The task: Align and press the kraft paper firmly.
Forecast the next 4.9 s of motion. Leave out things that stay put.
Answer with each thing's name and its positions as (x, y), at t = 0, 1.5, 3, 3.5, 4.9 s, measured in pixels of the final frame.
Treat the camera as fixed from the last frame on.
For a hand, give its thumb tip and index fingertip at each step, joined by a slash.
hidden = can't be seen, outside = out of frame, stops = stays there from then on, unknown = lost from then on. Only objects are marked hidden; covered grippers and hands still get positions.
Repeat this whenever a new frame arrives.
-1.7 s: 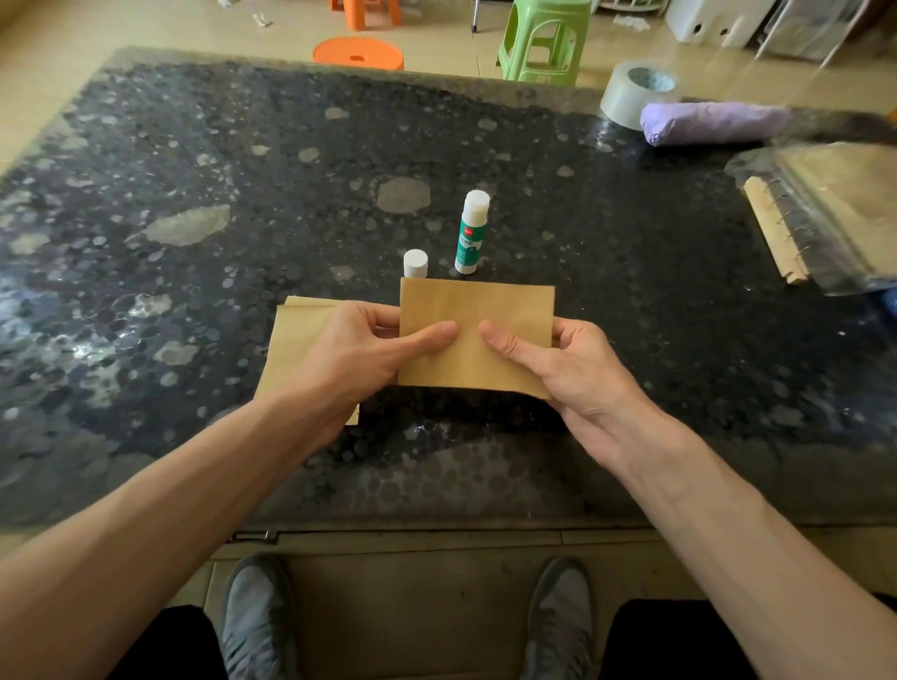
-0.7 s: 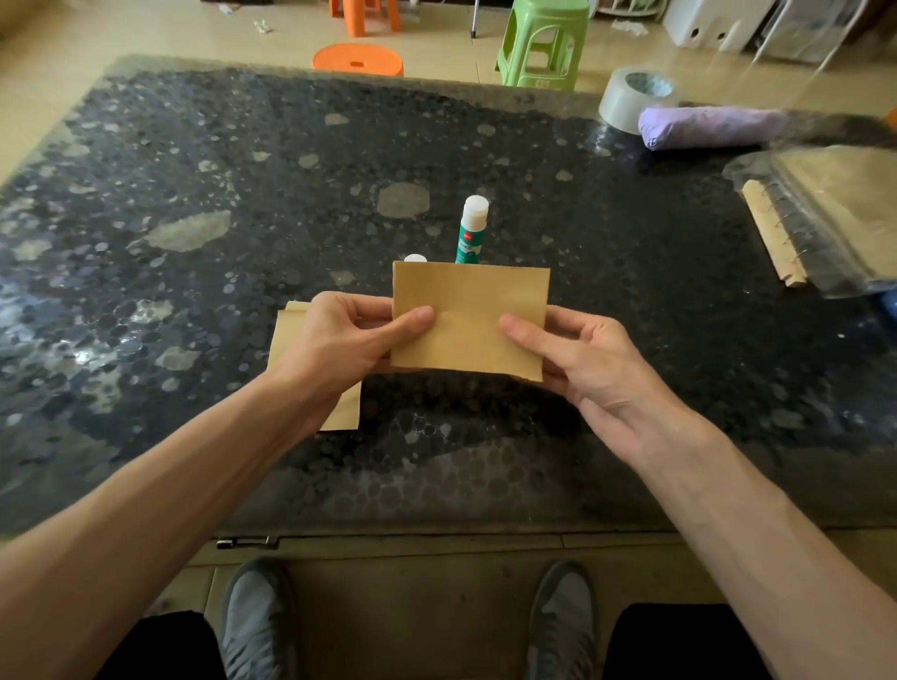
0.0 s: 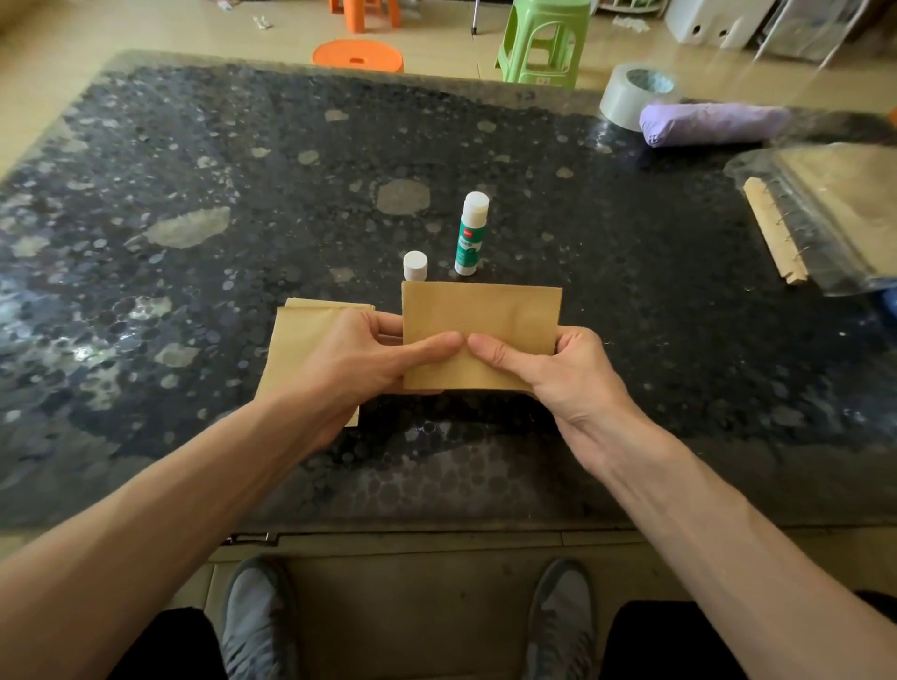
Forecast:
glued kraft paper piece: (481, 334) (458, 307) (479, 312) (486, 312) (462, 287)
left hand: (459, 338)/(456, 339) (448, 325)/(447, 327) (459, 347)/(456, 350) (457, 350)/(459, 351) (437, 323)/(444, 331)
right hand: (474, 340)/(487, 335) (510, 313)/(506, 312) (474, 350)/(479, 344) (476, 351)/(485, 344) (511, 312)/(503, 309)

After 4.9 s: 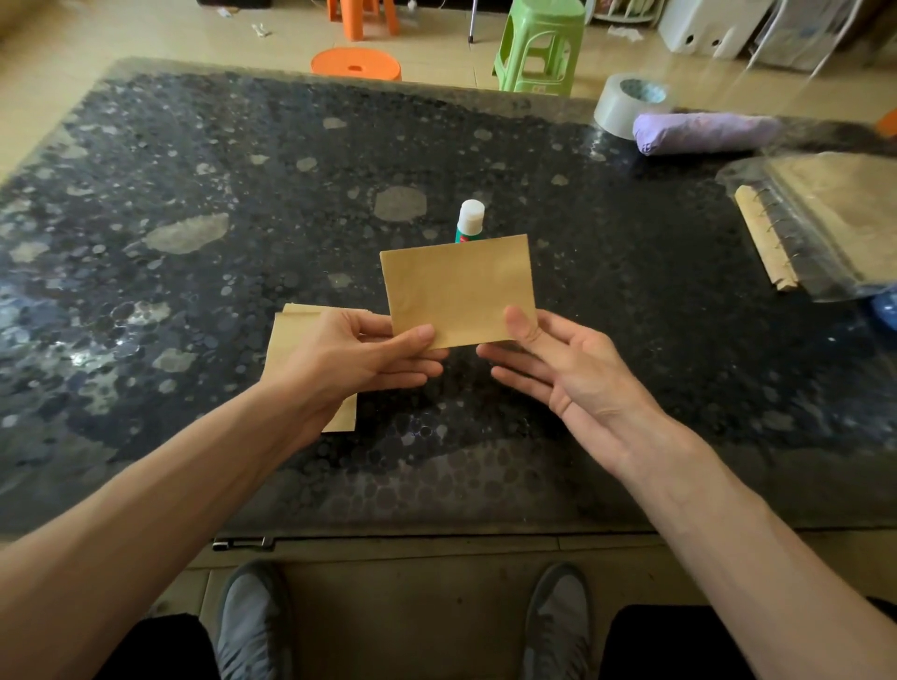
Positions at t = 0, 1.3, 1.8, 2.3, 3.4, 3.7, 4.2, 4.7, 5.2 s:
glued kraft paper piece: (458, 293) (459, 272) (482, 280) (485, 300) (458, 348) (458, 361) (463, 350) (574, 277) (585, 264)
left hand: (433, 329)/(440, 336) (438, 319)/(441, 328) (451, 324)/(459, 333) (437, 319)/(455, 331) (415, 312)/(428, 317) (419, 310)/(429, 313) (409, 300)/(422, 302) (479, 282)/(481, 272) (520, 313)/(511, 283)
right hand: (506, 317)/(498, 315) (523, 304)/(488, 311) (492, 322)/(468, 338) (492, 332)/(487, 340) (504, 329)/(504, 327) (504, 322)/(502, 324) (508, 335)/(509, 328) (624, 269)/(627, 265) (608, 262)/(645, 242)

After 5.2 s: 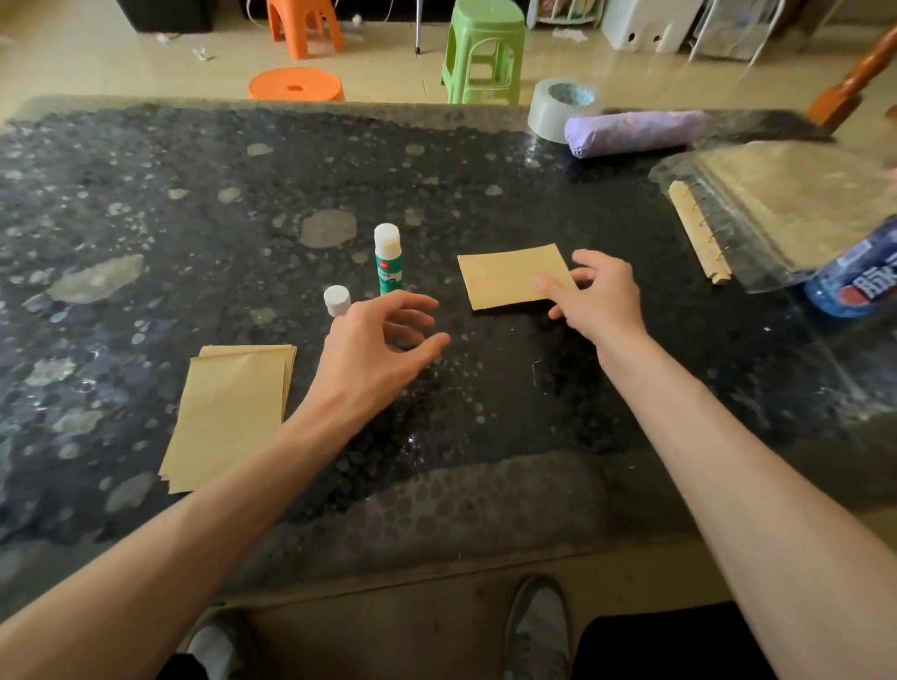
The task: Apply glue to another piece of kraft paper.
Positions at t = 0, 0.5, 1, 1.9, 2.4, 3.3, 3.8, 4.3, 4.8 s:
kraft paper sheet: (230, 415) (230, 415) (230, 415) (325, 417) (409, 370) (417, 403) (416, 407) (416, 408) (410, 404)
left hand: (445, 335)/(436, 304) (379, 339)/(376, 311) (170, 327)/(176, 304) (265, 358)/(311, 381) (354, 410)/(356, 390) (371, 417)/(362, 363) (365, 438)/(364, 380) (363, 427)/(369, 378) (358, 427)/(366, 380)
right hand: (539, 272)/(577, 248) (471, 299)/(502, 263) (220, 496)/(242, 420) (363, 410)/(349, 395) (448, 364)/(440, 375) (455, 400)/(487, 414) (396, 308)/(421, 271) (363, 282)/(389, 262) (376, 280)/(396, 269)

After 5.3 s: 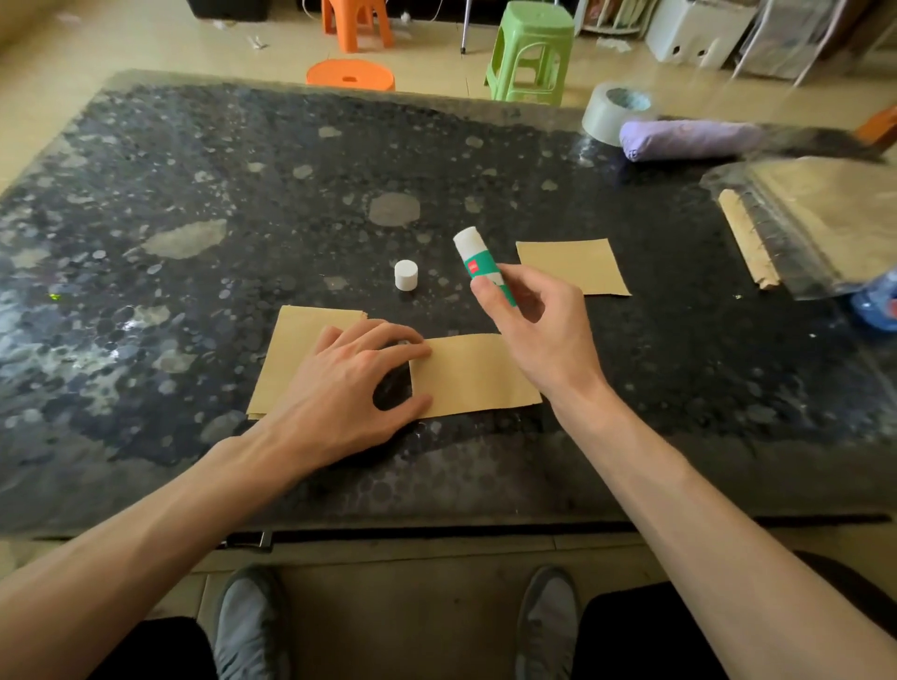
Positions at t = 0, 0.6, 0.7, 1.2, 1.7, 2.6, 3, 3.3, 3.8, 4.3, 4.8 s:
kraft paper sheet: (471, 373) (472, 374) (470, 375) (460, 383) (445, 395) (439, 397) (439, 396) (438, 394) (440, 391) (437, 388) (436, 384)
green and white glue stick: (484, 269) (495, 305) (494, 296) (450, 321) (424, 348) (423, 343) (423, 340) (422, 334) (420, 326) (420, 321) (419, 317)
left hand: (429, 395)/(428, 352) (430, 401)/(423, 355) (427, 405)/(423, 355) (426, 406)/(402, 349) (426, 403)/(409, 351) (424, 404)/(407, 352) (424, 405)/(406, 351) (425, 403)/(405, 348) (426, 403)/(403, 347) (423, 403)/(398, 345) (425, 404)/(395, 341)
right hand: (482, 273)/(480, 276) (490, 298)/(494, 293) (494, 292)/(494, 286) (436, 335)/(445, 311) (423, 366)/(409, 338) (422, 363)/(424, 336) (423, 360)/(427, 334) (415, 356)/(430, 334) (410, 349)/(429, 328) (414, 341)/(428, 318) (412, 334)/(428, 310)

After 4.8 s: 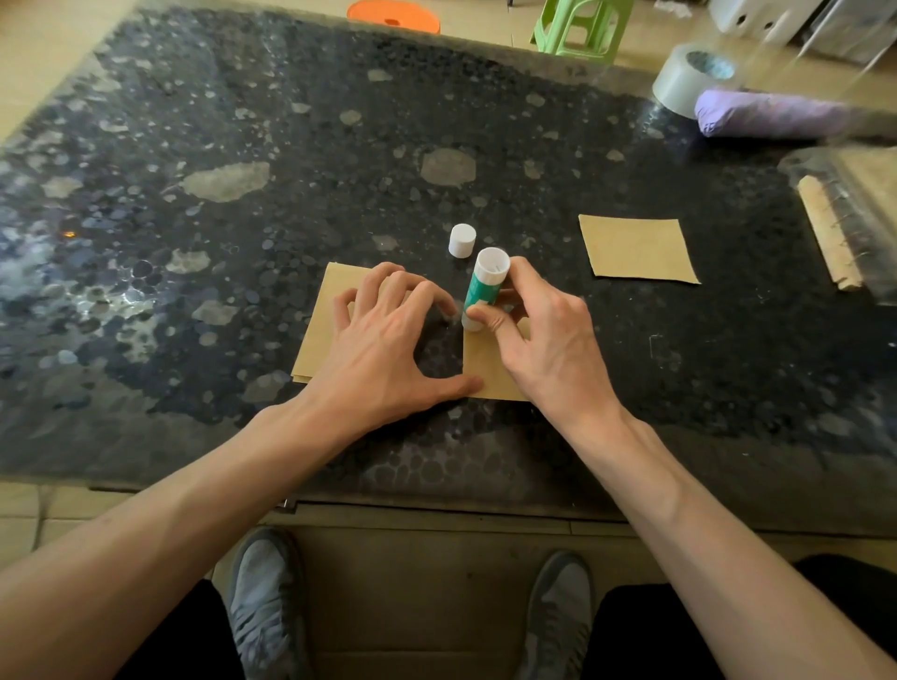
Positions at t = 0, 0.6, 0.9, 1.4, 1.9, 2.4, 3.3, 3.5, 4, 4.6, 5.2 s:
kraft paper sheet: (493, 362) (495, 360) (497, 356) (521, 361) (514, 381) (512, 377) (503, 374) (500, 373) (498, 367) (494, 363) (506, 356)
green and white glue stick: (484, 287) (486, 279) (490, 278) (528, 286) (501, 323) (496, 323) (493, 314) (491, 310) (489, 300) (484, 286) (510, 266)
right hand: (473, 305)/(492, 280) (475, 295)/(491, 268) (481, 294)/(490, 269) (510, 297)/(523, 256) (488, 342)/(499, 304) (495, 346)/(490, 308) (479, 338)/(495, 303) (478, 333)/(496, 300) (483, 323)/(493, 289) (480, 307)/(491, 272) (500, 283)/(508, 254)

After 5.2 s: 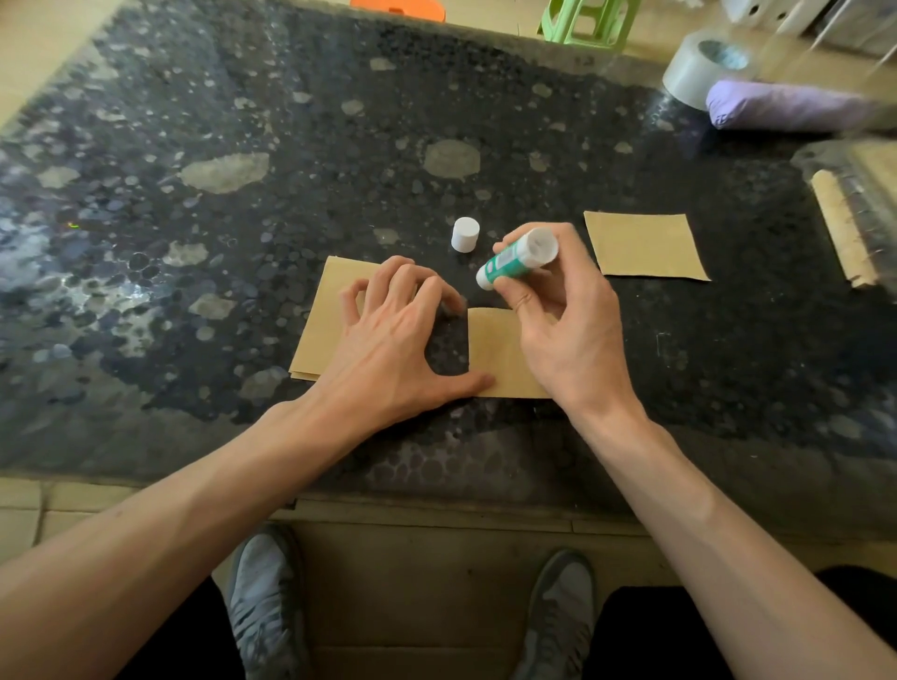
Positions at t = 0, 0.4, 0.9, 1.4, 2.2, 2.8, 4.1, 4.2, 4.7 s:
kraft paper sheet: (509, 353) (523, 361) (519, 378) (516, 383) (514, 373) (512, 364) (534, 353) (535, 353) (524, 381)
green and white glue stick: (514, 261) (529, 290) (524, 322) (521, 324) (519, 315) (515, 298) (570, 251) (577, 249) (528, 329)
left hand: (495, 378)/(456, 310) (494, 377)/(476, 319) stops
right hand: (504, 279)/(512, 249) (506, 305)/(526, 279) (503, 342)/(518, 301) (487, 359)/(517, 312) (495, 342)/(517, 311) (494, 328)/(514, 293) (541, 270)/(559, 240) (549, 263)/(567, 235) (507, 350)/(525, 306)

